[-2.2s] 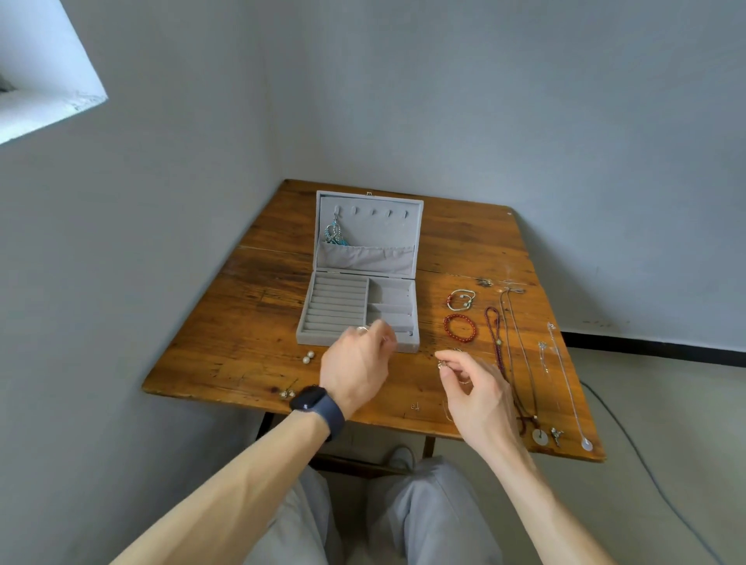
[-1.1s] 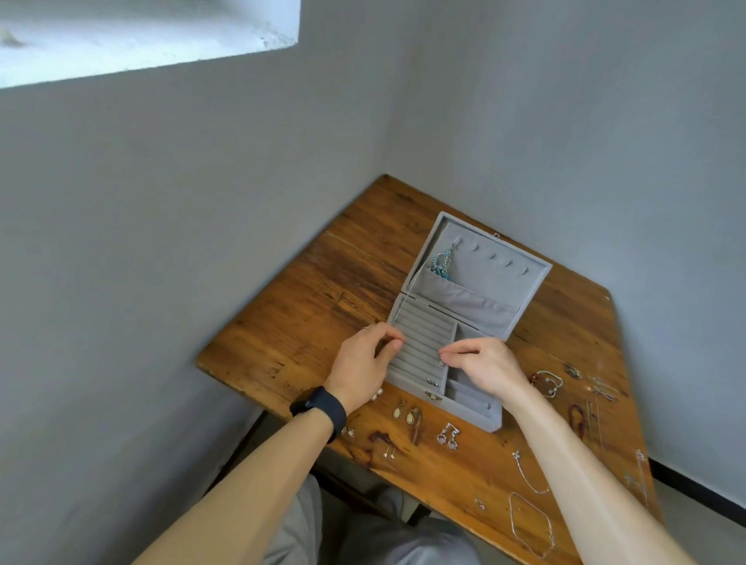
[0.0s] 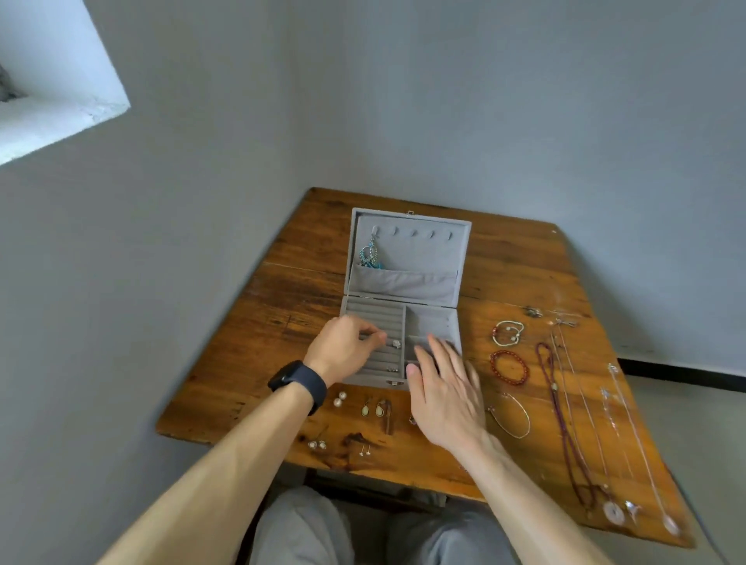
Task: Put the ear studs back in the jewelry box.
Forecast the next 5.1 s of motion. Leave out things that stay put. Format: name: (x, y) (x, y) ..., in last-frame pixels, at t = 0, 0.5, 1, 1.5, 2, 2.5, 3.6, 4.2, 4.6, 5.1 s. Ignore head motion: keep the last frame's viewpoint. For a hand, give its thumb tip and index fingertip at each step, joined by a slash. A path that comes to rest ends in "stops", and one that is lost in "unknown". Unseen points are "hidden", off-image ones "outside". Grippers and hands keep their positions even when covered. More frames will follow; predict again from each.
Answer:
silver drop earring: (426, 415) (426, 415) (426, 415) (426, 415) (426, 415) (423, 419) (398, 327) (398, 320) stops
silver drop earring: (411, 418) (411, 418) (411, 418) (411, 418) (411, 418) (416, 414) (358, 350) (357, 351) (358, 348) (389, 315)
left hand: (383, 331)/(380, 333) (392, 324)/(388, 329) (392, 335)/(387, 331) (381, 342)/(389, 329) (417, 399)/(412, 387) (414, 392)/(412, 389) (351, 339)/(351, 336) (351, 337)/(350, 336) (351, 337)/(351, 336) (388, 306)/(383, 312)
right hand: (414, 364)/(415, 345) (413, 366)/(416, 354) (413, 365)/(417, 340) (433, 360)/(432, 334) (436, 409)/(433, 395) (426, 407)/(423, 405) (399, 315)/(399, 319) (389, 309)/(405, 312) (393, 304)/(399, 314) (414, 341)/(416, 329)

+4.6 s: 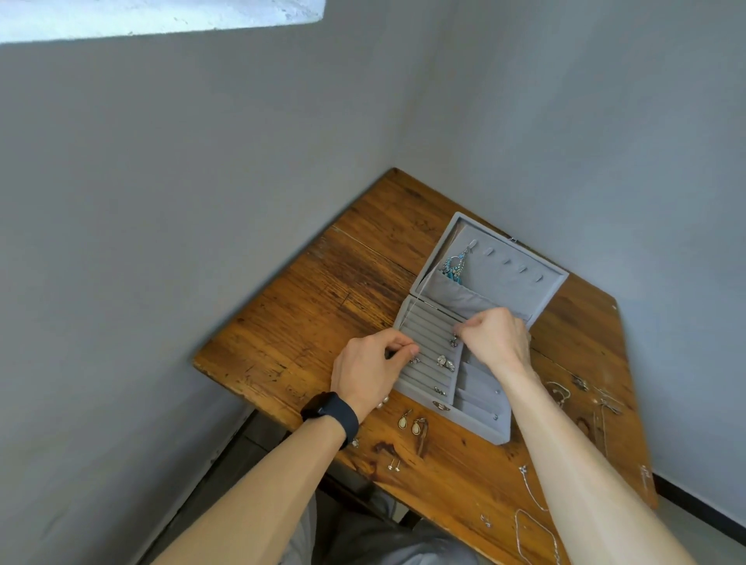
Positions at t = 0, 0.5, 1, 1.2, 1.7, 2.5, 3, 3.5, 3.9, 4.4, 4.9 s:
silver drop earring: (416, 358) (455, 336) (452, 339) stops
cream oval drop earring: (417, 428) (417, 428) (417, 428) (417, 428) (417, 428) (417, 428) (417, 428) (417, 428) (418, 435) (437, 422) (427, 363)
cream oval drop earring: (404, 422) (404, 422) (404, 422) (404, 422) (404, 422) (404, 422) (404, 422) (404, 422) (412, 412) (423, 398) (346, 352)
left hand: (415, 344)/(411, 342) (460, 327)/(450, 330) (463, 326)/(455, 333) (462, 323)/(456, 332) (460, 327)/(455, 328) (427, 336)/(435, 327) (342, 362)/(340, 325) (344, 362)/(340, 329) (424, 409)/(411, 395) (424, 386)/(420, 386) (347, 333)/(350, 333)
right hand: (460, 325)/(461, 337) (472, 371)/(471, 358) (474, 375)/(470, 371) (474, 374)/(471, 369) (474, 377)/(474, 369) (472, 377)/(472, 356) (435, 422)/(439, 400) (426, 436)/(425, 422) (430, 435)/(427, 430) (443, 429)/(439, 429) (438, 342)/(433, 342)

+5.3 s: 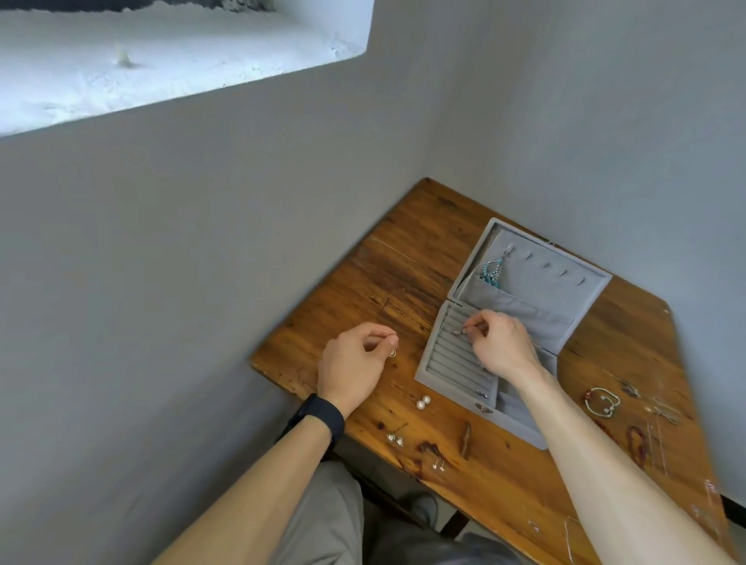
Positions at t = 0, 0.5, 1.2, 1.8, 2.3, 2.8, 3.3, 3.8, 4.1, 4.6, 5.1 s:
cream oval drop earring: (393, 352) (394, 354) (451, 334) (458, 321) stops
large pearl stud earring: (427, 400) (427, 400) (427, 400) (427, 400) (427, 400) (427, 400) (427, 400) (427, 400) (427, 400) (426, 400) (478, 360)
large pearl stud earring: (421, 404) (421, 404) (421, 404) (421, 404) (421, 404) (421, 404) (421, 404) (421, 404) (407, 379) (381, 363) (385, 368)
left hand: (394, 335)/(395, 334) (397, 335)/(396, 333) (453, 327)/(457, 325) (461, 314)/(460, 317) (462, 312)/(457, 314) (447, 327)/(454, 310) (442, 333)/(454, 313) (437, 407)/(419, 393) (411, 384)/(408, 379) (383, 365)/(382, 361) (387, 367)/(386, 362)
right hand: (472, 328)/(466, 328) (468, 319)/(460, 319) (516, 381)/(519, 372) (513, 385)/(512, 381) (511, 386)/(510, 382) (515, 388)/(515, 376) (513, 388)/(515, 371) (509, 389)/(513, 369) (511, 387)/(515, 364) (426, 409)/(426, 391) (478, 364)/(475, 358)

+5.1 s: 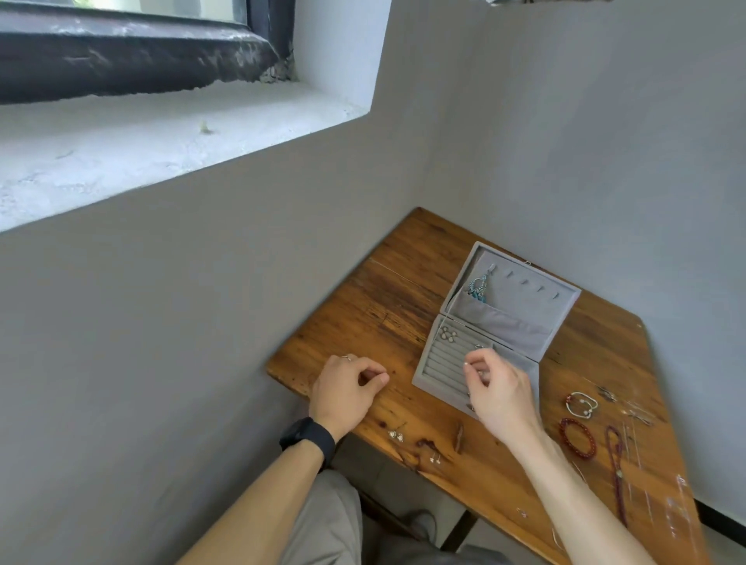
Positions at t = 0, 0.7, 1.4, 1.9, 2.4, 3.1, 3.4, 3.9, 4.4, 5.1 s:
large pearl stud earring: (386, 373) (388, 373) (398, 360) (455, 360) stops
left hand: (387, 371)/(386, 368) (388, 368)/(385, 367) (398, 359)/(401, 355) (458, 352)/(456, 350) (460, 353)/(455, 353) (446, 348)/(449, 353) (459, 356)/(456, 356) (454, 366)/(460, 349) (380, 416)/(387, 379) (391, 426)/(397, 411)
right hand: (467, 367)/(465, 363) (475, 356)/(467, 350) (499, 381)/(502, 370) (498, 386)/(506, 368) (499, 394)/(508, 378) (505, 397)/(506, 381) (507, 397)/(508, 380) (502, 393)/(510, 376) (423, 444)/(428, 424) (414, 450)/(414, 440)

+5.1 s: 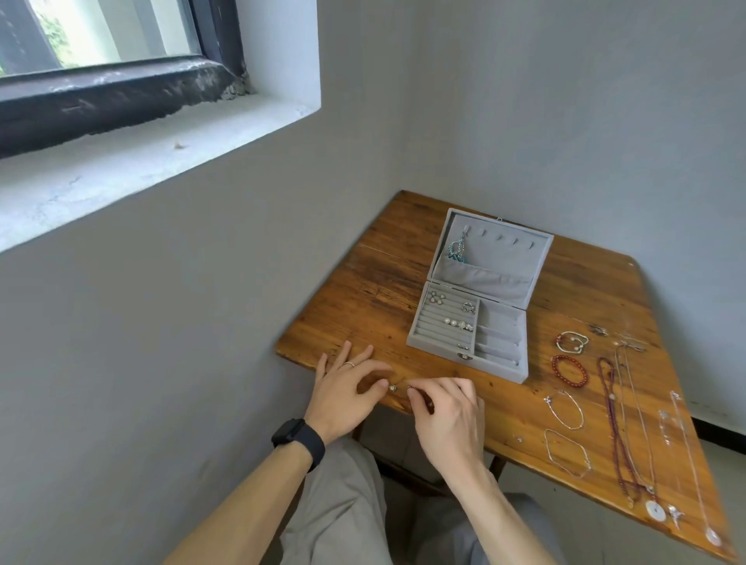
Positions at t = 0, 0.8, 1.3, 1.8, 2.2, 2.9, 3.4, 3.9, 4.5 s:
small pearl stud earring: (406, 386) (447, 326) (432, 318) stops
small pearl stud earring: (393, 388) (385, 336) (387, 336) (390, 335) (428, 308) (427, 315) stops
left hand: (388, 379)/(393, 368) (384, 334)/(383, 335) (382, 335)/(382, 335) (388, 332)/(387, 332) (431, 305)/(430, 305) (432, 310)/(425, 310) (427, 320)/(428, 304) (410, 364)/(396, 332) (409, 365)/(397, 334)
right hand: (412, 397)/(410, 388) (449, 331)/(445, 327) (433, 313)/(430, 314) (452, 324)/(466, 306) (476, 335)/(489, 319) (476, 335)/(489, 321) (475, 336)/(488, 321) (459, 368)/(471, 346) (438, 411)/(439, 403)

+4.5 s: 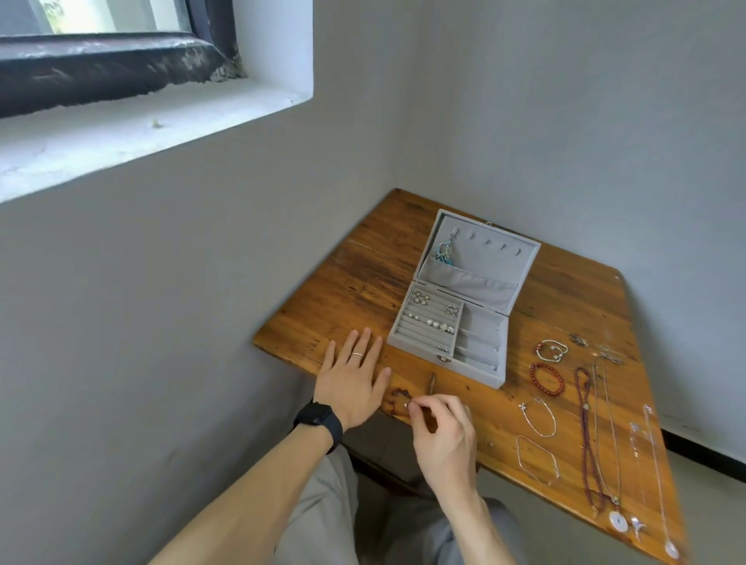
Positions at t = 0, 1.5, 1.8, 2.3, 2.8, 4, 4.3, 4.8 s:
tiny silver stud earring: (411, 402) (410, 335) (408, 336) (408, 336) (408, 336) hidden hidden hidden
tiny silver stud earring: (406, 404) (380, 366) (382, 364) (404, 326) (403, 333) hidden hidden hidden
left hand: (387, 364)/(378, 333) (380, 360)/(376, 361) (381, 360)/(377, 360) (403, 322)/(401, 325) (408, 328)/(405, 329) (400, 353)/(406, 333) (392, 346)/(401, 337) (374, 347)/(389, 341)
right hand: (412, 412)/(414, 405) (409, 329)/(410, 332) (404, 329)/(414, 322) (408, 395)/(411, 383) stops

